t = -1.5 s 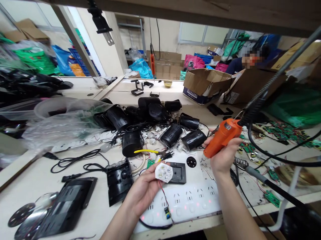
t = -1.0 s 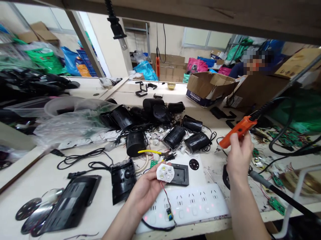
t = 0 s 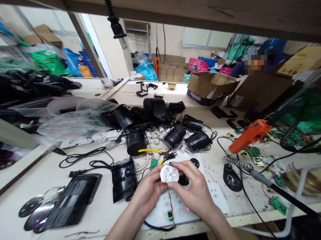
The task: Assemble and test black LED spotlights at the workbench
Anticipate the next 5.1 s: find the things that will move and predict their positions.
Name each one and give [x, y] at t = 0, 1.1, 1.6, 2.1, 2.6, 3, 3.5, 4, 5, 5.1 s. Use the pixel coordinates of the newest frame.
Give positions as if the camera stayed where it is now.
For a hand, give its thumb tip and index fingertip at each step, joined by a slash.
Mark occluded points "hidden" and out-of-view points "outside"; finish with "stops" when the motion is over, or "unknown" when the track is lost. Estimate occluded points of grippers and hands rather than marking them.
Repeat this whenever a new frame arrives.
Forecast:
white round LED module with wired driver: [170, 174] [176, 168] [178, 168] [178, 172] stops
left hand: [167, 172]/[169, 165] [176, 177]/[169, 174] [177, 181]/[170, 178] [177, 191]/[172, 187] [169, 182]/[167, 180] [162, 175]/[160, 172] [164, 169]/[162, 167] [188, 159]/[194, 157] stops
right hand: [173, 181]/[171, 164] [177, 174]/[178, 162] [179, 173]/[179, 163] [181, 176]/[178, 167] [186, 173]/[182, 164] [200, 163]/[196, 161] [197, 160]/[195, 159] [194, 164]/[194, 158] [198, 168]/[193, 159] [198, 168]/[193, 159]

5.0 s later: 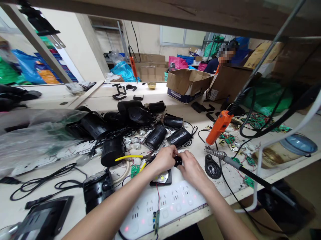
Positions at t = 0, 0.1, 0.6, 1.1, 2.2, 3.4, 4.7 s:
orange electric screwdriver: [219, 127] [219, 127] [219, 127] [219, 127] [219, 126] [209, 124] hidden
small black perforated disc: [178, 161] [178, 161] [177, 163] [179, 162] [212, 187] hidden [145, 175]
left hand: [171, 161]/[178, 156] [171, 160]/[178, 156] [170, 158]/[177, 154] [168, 165]/[178, 156] [205, 189]/[211, 183] unknown
right hand: [181, 165]/[176, 158] [182, 165]/[176, 158] [177, 168]/[175, 158] [180, 167]/[176, 156] [212, 132]/[223, 124] [200, 131]/[207, 130] unknown

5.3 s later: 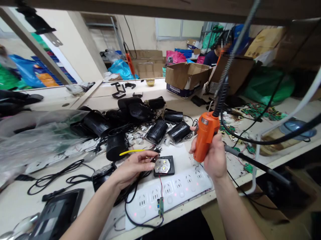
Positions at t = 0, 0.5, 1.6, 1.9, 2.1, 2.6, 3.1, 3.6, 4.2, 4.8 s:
orange electric screwdriver: [205, 136] [211, 143] [225, 157] [226, 156] [226, 156] [229, 158] [218, 159] [182, 143] [161, 135] [159, 136]
small black perforated disc: [155, 159] [157, 158] [160, 162] [160, 162] [160, 162] [161, 162] [161, 166] stops
left hand: [156, 166]/[157, 155] [161, 166]/[161, 155] [166, 169]/[163, 158] [166, 169]/[163, 157] [167, 168]/[163, 157] [166, 170]/[163, 157] [166, 175]/[164, 160] stops
right hand: [219, 132]/[192, 131] [225, 137]/[195, 141] [245, 155]/[215, 171] [246, 154]/[215, 165] [242, 153]/[214, 164] [246, 156]/[217, 167] [240, 153]/[199, 146] [202, 138]/[164, 137] [176, 132]/[146, 131] [179, 134]/[143, 134]

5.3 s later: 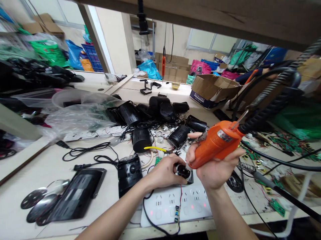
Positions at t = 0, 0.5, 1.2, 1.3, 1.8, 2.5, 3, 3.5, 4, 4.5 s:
orange electric screwdriver: [215, 144] [208, 144] [204, 144] [203, 143] [206, 144] [207, 146] [208, 147] [214, 148] [220, 148] [221, 149]
left hand: [187, 185]/[186, 167] [186, 184]/[186, 167] [187, 186]/[185, 168] [187, 187]/[185, 166] [187, 183]/[183, 172] [187, 183]/[182, 172] [187, 182]/[183, 172] [188, 184]/[187, 171] [188, 184]/[189, 170] [189, 186]/[188, 173]
right hand: [246, 148]/[190, 137] [241, 149]/[186, 139] [230, 151]/[187, 139] [229, 149]/[185, 139] [236, 152]/[183, 142] [232, 149]/[191, 142] [234, 154]/[189, 143] [247, 157]/[198, 142] [257, 155]/[192, 145] [258, 156]/[195, 150]

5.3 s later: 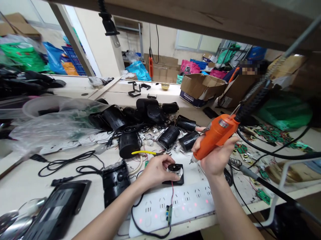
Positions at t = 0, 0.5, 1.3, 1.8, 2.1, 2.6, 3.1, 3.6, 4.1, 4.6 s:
orange electric screwdriver: [216, 136] [206, 146] [205, 147] [192, 142] [187, 142] [188, 144] [187, 147] [197, 150] [197, 152] [193, 149]
small black perforated disc: [175, 167] [175, 173] stops
left hand: [179, 179]/[174, 166] [179, 184]/[176, 170] [178, 183]/[174, 171] [178, 184]/[173, 171] [177, 184]/[174, 171] [179, 185]/[174, 173] stops
right hand: [241, 135]/[199, 130] [237, 152]/[183, 139] [229, 151]/[185, 141] [215, 147]/[171, 141] [215, 146]/[168, 147] [213, 147]/[172, 150] [209, 151]/[171, 154] [220, 156]/[173, 148] [221, 158]/[174, 150] [221, 158]/[179, 147]

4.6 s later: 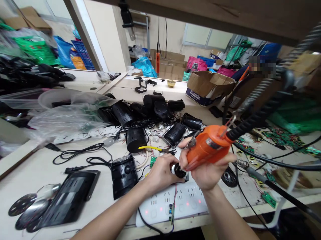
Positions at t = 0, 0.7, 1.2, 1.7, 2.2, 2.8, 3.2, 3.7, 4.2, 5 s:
orange electric screwdriver: [207, 147] [246, 141] [261, 139] [261, 139] [261, 139] [253, 135] [238, 130] [231, 144] [223, 146] [209, 144]
small black perforated disc: [180, 171] [178, 162] [178, 163] [176, 163] [176, 163] [182, 168] stops
left hand: [184, 181]/[179, 171] [185, 175]/[179, 157] [181, 176]/[177, 163] [179, 180]/[179, 162] [179, 178]/[176, 159] [179, 173]/[180, 163] [177, 174]/[179, 161] [183, 178]/[182, 162] [182, 176]/[182, 164] [184, 178]/[182, 165]

